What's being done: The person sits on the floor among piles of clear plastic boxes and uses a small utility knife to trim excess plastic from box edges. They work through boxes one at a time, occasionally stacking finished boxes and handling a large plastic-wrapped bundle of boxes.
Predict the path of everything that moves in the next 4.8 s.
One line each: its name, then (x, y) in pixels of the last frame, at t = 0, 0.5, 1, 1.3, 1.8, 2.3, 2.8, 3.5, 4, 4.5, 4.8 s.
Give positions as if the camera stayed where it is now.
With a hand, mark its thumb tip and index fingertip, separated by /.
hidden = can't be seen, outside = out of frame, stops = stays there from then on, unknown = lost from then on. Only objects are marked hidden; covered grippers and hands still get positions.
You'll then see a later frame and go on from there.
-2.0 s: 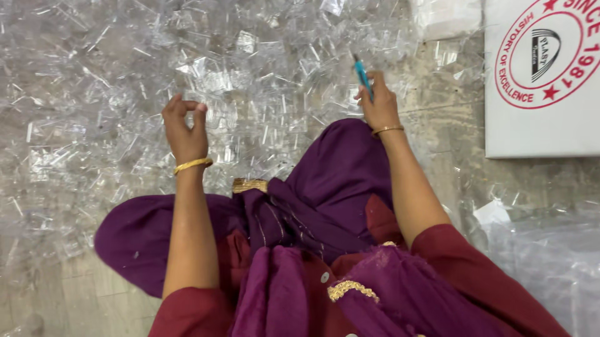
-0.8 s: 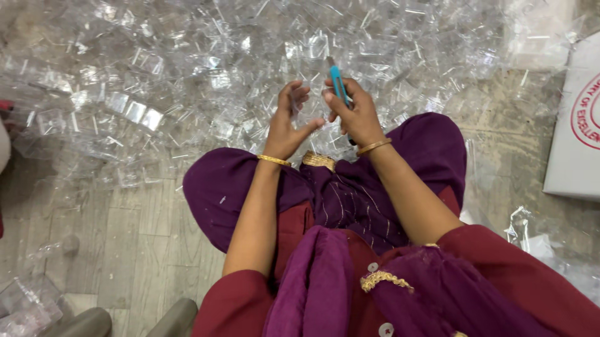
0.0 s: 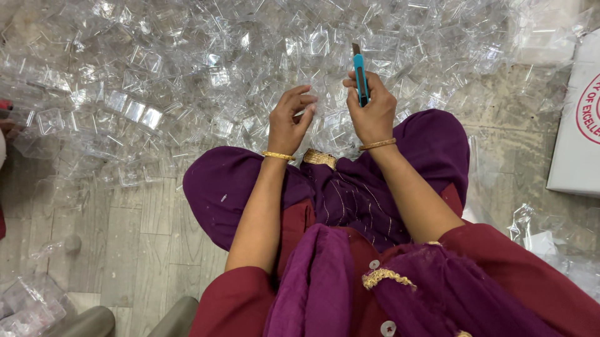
blue utility knife: (361, 77) (361, 79) (363, 78) (357, 82) (338, 84) (343, 118) (339, 115) (350, 106) (317, 87) (320, 98) (339, 109)
clear plastic box: (328, 99) (330, 100) (331, 99) (328, 99) (308, 100) (287, 100) (290, 106) (315, 105) (291, 104) (300, 107) (308, 109)
left hand: (314, 108)/(313, 96) (312, 106)/(312, 98) (309, 106)/(309, 92) (307, 102)/(308, 94) (288, 82)/(305, 85) (270, 82)/(281, 82) (270, 86)/(284, 87) (289, 79)/(301, 81) (278, 100)/(273, 98) (288, 100)/(285, 105) (295, 96)/(298, 105)
right hand: (350, 89)/(353, 74) (352, 93)/(355, 78) (353, 93)/(356, 78) (349, 94)/(351, 76) (332, 90)/(332, 70) (336, 117)/(338, 114) (327, 113)/(330, 111) (328, 100)/(334, 89) (306, 86)/(294, 77) (310, 94)/(299, 86) (328, 102)/(318, 96)

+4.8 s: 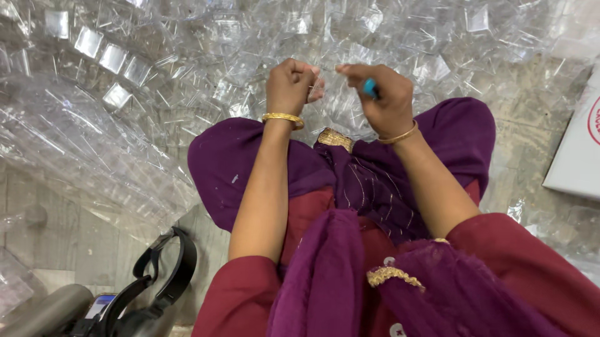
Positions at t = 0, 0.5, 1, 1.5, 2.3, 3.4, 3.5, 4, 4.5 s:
blue utility knife: (370, 88) (379, 94) (415, 96) (441, 106) (449, 114) (417, 134) (417, 129) (415, 130) (441, 108)
clear plastic box: (330, 82) (343, 96) (378, 107) (409, 113) hidden hidden hidden hidden hidden
clear plastic box: hidden hidden hidden hidden (439, 108) (354, 96) (357, 97) (367, 91) (371, 103)
left hand: (313, 64)/(314, 74) (334, 85)/(342, 77) (358, 83)/(358, 83) (386, 89)/(385, 86) (370, 88)/(372, 91) (350, 70)/(356, 74) (352, 70)/(360, 73) (359, 64)/(369, 70) (352, 85)/(372, 87)
right hand: (359, 78)/(350, 69) (366, 85)/(361, 75) (397, 89)/(395, 80) (440, 99)/(436, 91) (431, 117)/(462, 101) (418, 125)/(410, 116) (412, 123)/(406, 115) (404, 127)/(397, 125) (430, 108)/(433, 99)

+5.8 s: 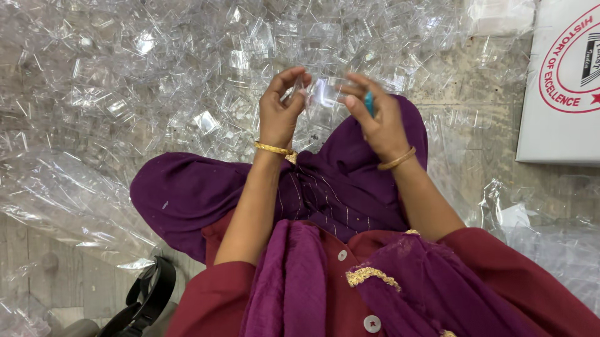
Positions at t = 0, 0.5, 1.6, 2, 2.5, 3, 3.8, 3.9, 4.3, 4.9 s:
blue utility knife: (369, 104) (367, 115) (348, 130) (351, 150) (477, 130) (464, 120) (482, 52) (465, 52) (435, 57) (370, 123)
clear plastic box: (322, 94) (330, 101) (298, 105) (323, 112) (460, 127) hidden hidden hidden hidden hidden
clear plastic box: hidden hidden hidden hidden hidden hidden hidden (454, 59) (413, 60) (321, 107)
left hand: (304, 95)/(303, 73) (306, 90)/(303, 78) (282, 82)/(293, 82) (298, 85)/(313, 87) (313, 99)/(321, 98) (305, 104)/(312, 102) (283, 98)/(289, 95) (286, 95)/(292, 92) (297, 86)/(304, 83) (291, 81)/(316, 82)
right hand: (340, 106)/(346, 75) (329, 132)/(341, 82) (333, 129)/(333, 120) (335, 143)/(341, 122) (478, 130)/(485, 119) (465, 125)/(471, 114) (456, 61)/(489, 37) (453, 67)/(472, 38) (422, 64)/(430, 56) (342, 123)/(345, 118)

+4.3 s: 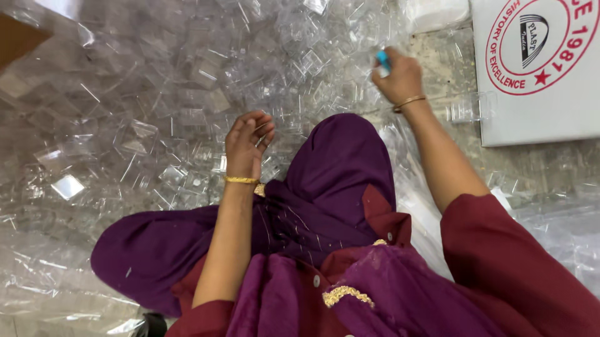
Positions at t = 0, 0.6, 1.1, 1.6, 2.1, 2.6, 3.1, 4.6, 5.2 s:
blue utility knife: (383, 62) (326, 146) (319, 156) (315, 158) (340, 163) (360, 164) (369, 171) (362, 163) (374, 182)
clear plastic box: (364, 67) (273, 146) (267, 146) (268, 150) (285, 159) (326, 154) (316, 152) (342, 152) (365, 164)
left hand: (252, 120)/(259, 114) (243, 118)/(270, 112) (246, 119)/(257, 116) (244, 119)/(259, 119) (252, 123)/(267, 121) (301, 124)/(316, 118) (291, 116)/(304, 119) (320, 141)/(319, 132) (334, 150)/(330, 146)
right hand: (373, 69)/(379, 61) (300, 151)/(302, 146) (307, 154)/(304, 148) (301, 157)/(301, 162) (314, 167)/(316, 145) (342, 155)/(331, 156) (345, 168)/(348, 149) (346, 156)/(342, 149) (359, 175)/(356, 169)

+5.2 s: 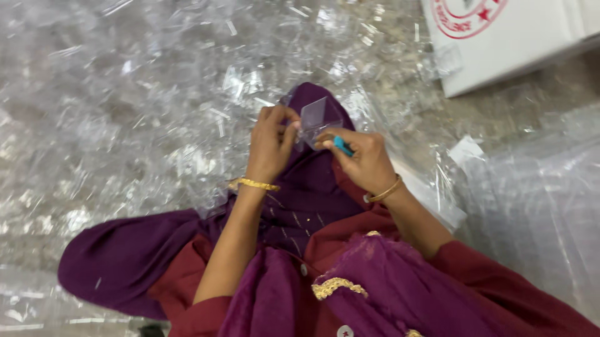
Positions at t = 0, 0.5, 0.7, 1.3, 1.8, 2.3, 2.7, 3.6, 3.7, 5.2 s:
blue utility knife: (342, 146) (468, 62) (434, 72) (434, 115) (410, 132) (416, 130) (408, 130) (444, 106) (431, 114) (444, 113)
clear plastic box: (319, 120) (462, 57) (442, 60) (438, 64) stops
clear plastic box: hidden hidden hidden (403, 113) (370, 113) (369, 100) (361, 105) (350, 105) (351, 105) (345, 133)
left hand: (297, 122)/(294, 120) (312, 112)/(315, 117) (307, 113)/(313, 119) (324, 111)/(332, 114) (358, 100)/(355, 99) (341, 105)/(342, 95) (347, 108)/(343, 100) (328, 103)/(337, 107) (328, 103)/(337, 108) (334, 123)/(335, 121)
right hand: (326, 142)/(322, 136) (457, 64)/(459, 59) (430, 73)/(431, 66) (411, 111)/(418, 109) (383, 126)/(384, 123) (384, 133)/(386, 115) (382, 121)/(374, 110) (434, 108)/(449, 95) (417, 116)/(434, 97) (356, 155)/(346, 111)

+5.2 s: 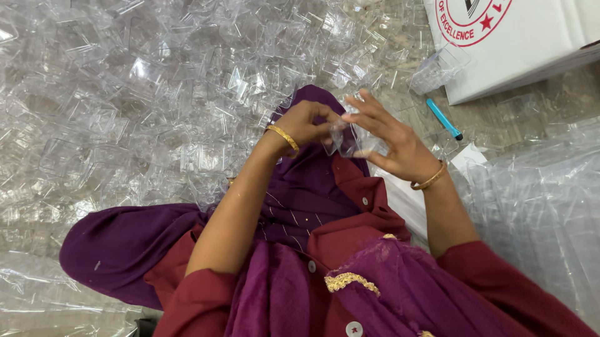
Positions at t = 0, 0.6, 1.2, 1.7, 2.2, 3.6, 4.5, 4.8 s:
blue utility knife: (443, 118) (443, 118) (436, 117) (391, 105) (363, 122) (346, 138) (487, 64) (462, 80)
clear plastic box: (346, 136) (336, 125) (328, 106) (309, 85) (311, 101) (306, 111) (462, 57) (448, 67)
left hand: (336, 127)/(337, 125) (328, 111)/(326, 106) (310, 106)/(319, 95) (284, 63)/(288, 63) (277, 63)/(296, 74) (269, 76)/(284, 85) (254, 85)/(276, 76) (258, 88)/(278, 84)
right hand: (356, 157)/(346, 113) (344, 151)/(346, 97) (428, 115)/(430, 112) (386, 116)/(390, 98) (351, 120)/(355, 114) (337, 136)/(333, 135) (470, 64)/(466, 61) (459, 83)/(469, 68)

